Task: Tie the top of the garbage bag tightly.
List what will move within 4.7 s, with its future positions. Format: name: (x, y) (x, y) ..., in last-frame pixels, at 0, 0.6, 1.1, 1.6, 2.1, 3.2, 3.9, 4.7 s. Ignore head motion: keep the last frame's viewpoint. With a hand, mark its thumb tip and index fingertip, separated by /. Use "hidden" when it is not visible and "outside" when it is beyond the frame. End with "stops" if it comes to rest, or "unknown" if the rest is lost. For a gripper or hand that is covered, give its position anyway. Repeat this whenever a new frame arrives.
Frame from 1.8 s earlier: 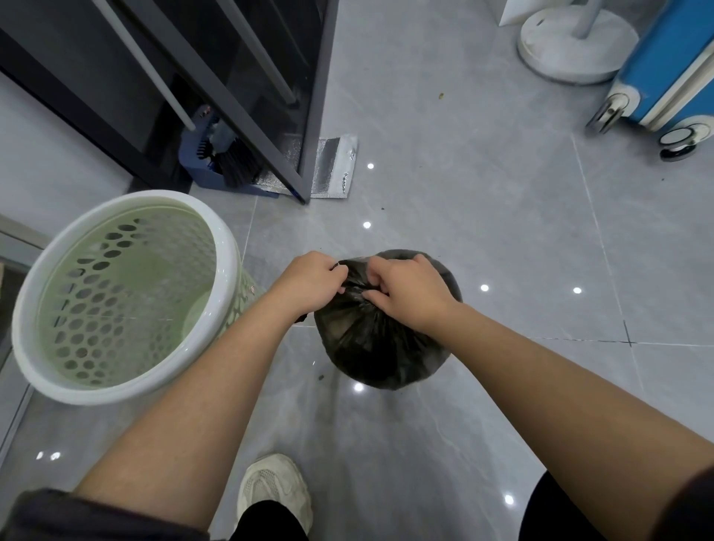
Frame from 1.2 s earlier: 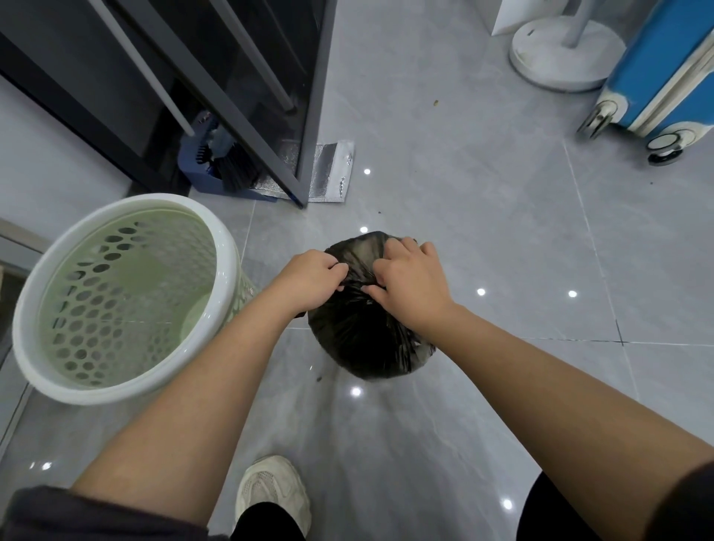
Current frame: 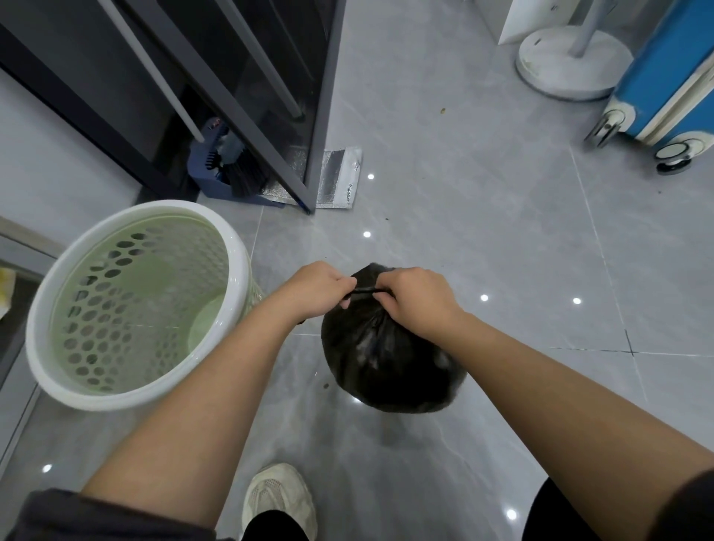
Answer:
black garbage bag: (390, 344) (384, 326) (378, 335) (386, 319) (381, 345) (392, 338) (407, 353) (402, 320)
left hand: (351, 279)/(345, 306) (346, 268)/(341, 288) (355, 284)/(341, 304) (352, 284)/(346, 308) (346, 281)/(332, 302) (345, 293)/(345, 313) (350, 301)/(347, 320) (387, 324)/(377, 335)
right hand: (376, 289)/(379, 291) (371, 281)/(374, 280) (378, 301)/(382, 299) (373, 299)/(383, 300) (379, 313)/(387, 310) (382, 293)/(393, 303) (393, 293)/(398, 296) (401, 281)/(394, 283)

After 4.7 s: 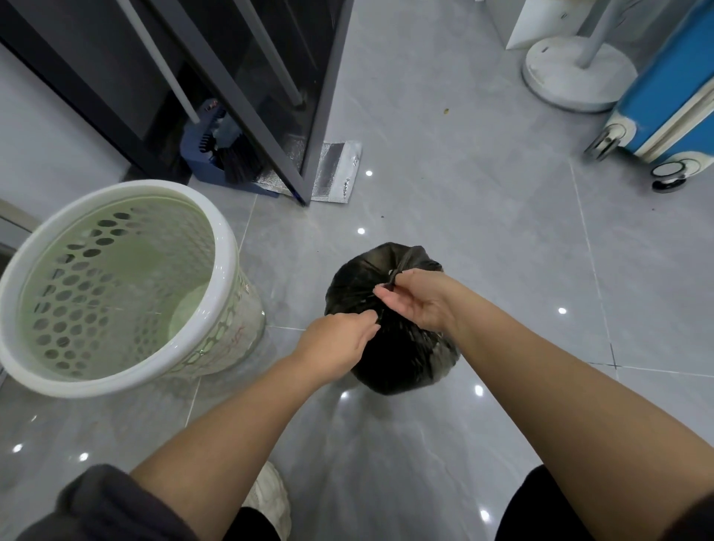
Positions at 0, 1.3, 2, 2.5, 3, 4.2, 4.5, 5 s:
black garbage bag: (390, 320) (363, 324) (367, 328) (379, 310) (375, 323) (384, 299) (380, 303) (369, 291)
left hand: (375, 323)/(364, 334) (361, 266)/(371, 259) (367, 279)/(366, 289) (364, 272)/(352, 280) (370, 274)/(378, 268) (382, 263)/(389, 265) (371, 259)/(378, 261) (367, 261)/(374, 259)
right hand: (392, 280)/(385, 282) (370, 299)/(363, 304) (384, 288)/(376, 287) (384, 285)/(371, 279) (384, 275)/(377, 272) (396, 260)/(390, 256) (382, 266)/(379, 268) (385, 260)/(382, 261)

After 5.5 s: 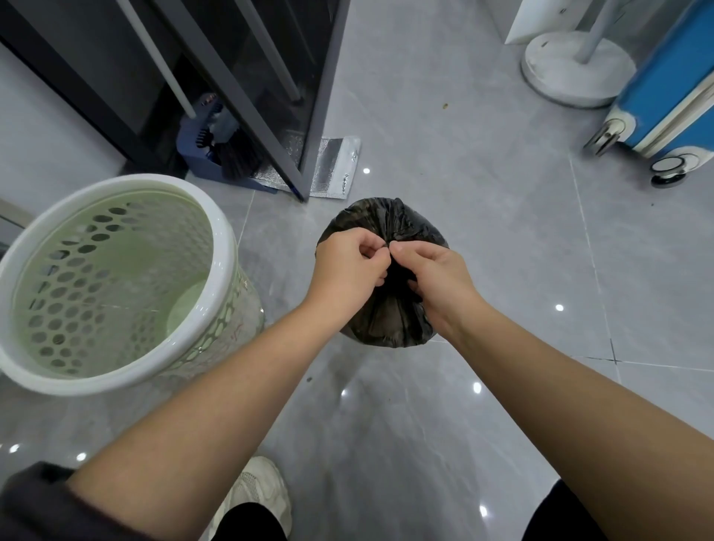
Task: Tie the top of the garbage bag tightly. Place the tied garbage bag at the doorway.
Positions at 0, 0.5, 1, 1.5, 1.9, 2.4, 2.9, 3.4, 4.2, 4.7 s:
black garbage bag: (387, 277) (387, 279) (375, 313) (453, 222) hidden hidden hidden hidden hidden hidden
left hand: (384, 249)/(387, 251) (375, 255)/(385, 252) (373, 242)/(382, 242) (482, 100)/(463, 100) unknown
right hand: (391, 246)/(384, 249) (389, 262)/(397, 264) (391, 278)/(384, 267) (531, 82)/(503, 79) unknown

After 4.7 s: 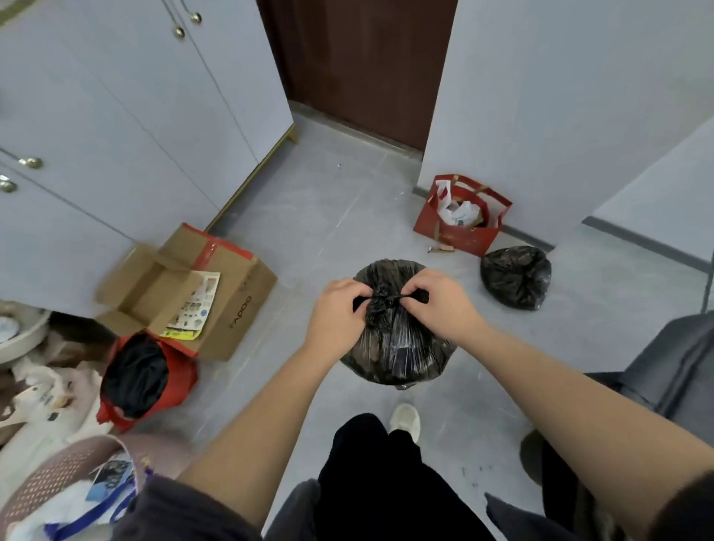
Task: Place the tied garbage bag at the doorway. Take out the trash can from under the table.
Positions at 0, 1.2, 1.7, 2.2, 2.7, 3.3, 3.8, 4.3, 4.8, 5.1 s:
black garbage bag: (397, 326) (453, 273) (450, 269) (453, 268) (454, 267) (454, 267) (454, 267) (454, 267) hidden hidden
left hand: (364, 301)/(371, 295) (444, 253)/(444, 257) (442, 268)/(437, 249) (444, 270)/(442, 248) (437, 246)/(434, 216) (420, 366)/(405, 313) outside outside outside outside
right hand: (403, 301)/(404, 302) (462, 257)/(461, 257) (456, 274)/(464, 254) (454, 278)/(464, 253) (462, 254)/(474, 225) (451, 369)/(464, 323) outside outside outside outside

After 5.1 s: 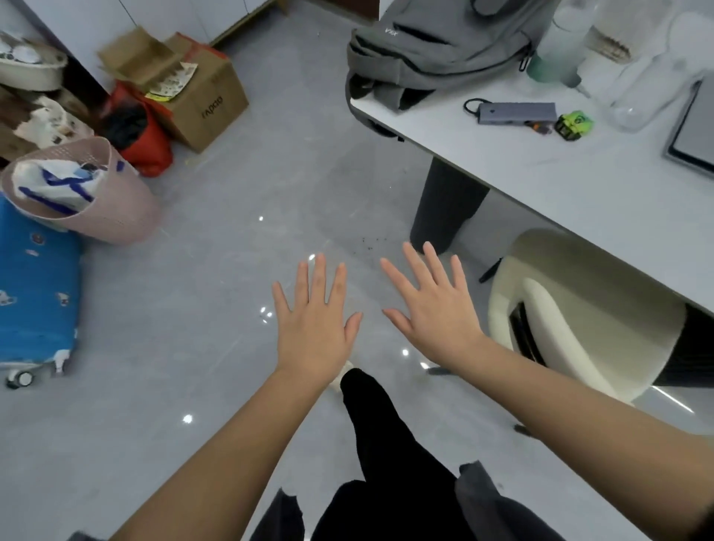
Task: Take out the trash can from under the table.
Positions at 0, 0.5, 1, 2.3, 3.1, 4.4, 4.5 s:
left hand: (356, 309)/(335, 266) (509, 442)/(464, 383) outside/(681, 508) outside outside outside outside
right hand: (385, 307)/(390, 260) (527, 433)/(517, 371) outside outside outside outside outside

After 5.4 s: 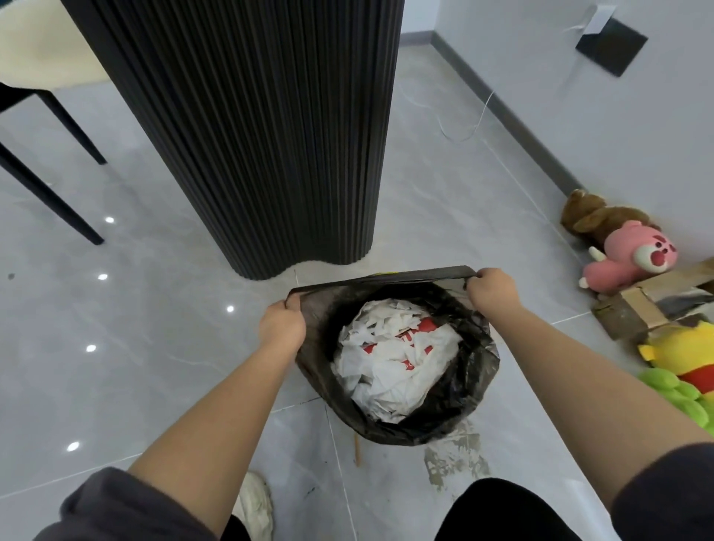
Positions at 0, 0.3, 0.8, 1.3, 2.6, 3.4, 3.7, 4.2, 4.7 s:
black garbage bag with paper waste: (395, 357) (401, 368) (391, 348) (389, 347) (391, 353) (420, 326) (453, 299) (456, 247) (351, 336)
black trash can with gold rim: (399, 363) (399, 363) (399, 363) (399, 363) (399, 352) (410, 349) (439, 349) (513, 332) (506, 325)
left hand: (290, 291)/(296, 308) (331, 349)/(312, 361) (306, 333)/(314, 332) (319, 317)/(323, 318) (336, 317)/(349, 323) (389, 267)/(378, 283) (430, 211)/(414, 227) (428, 138)/(420, 151) (355, 266)/(354, 279)
right hand: (476, 285)/(470, 294) (482, 315)/(478, 334) (449, 276)/(431, 265) (328, 373)/(337, 315) (465, 330)/(471, 310) (480, 351)/(476, 345) (500, 357)/(500, 353) (542, 371)/(543, 360) (538, 357)/(573, 363)

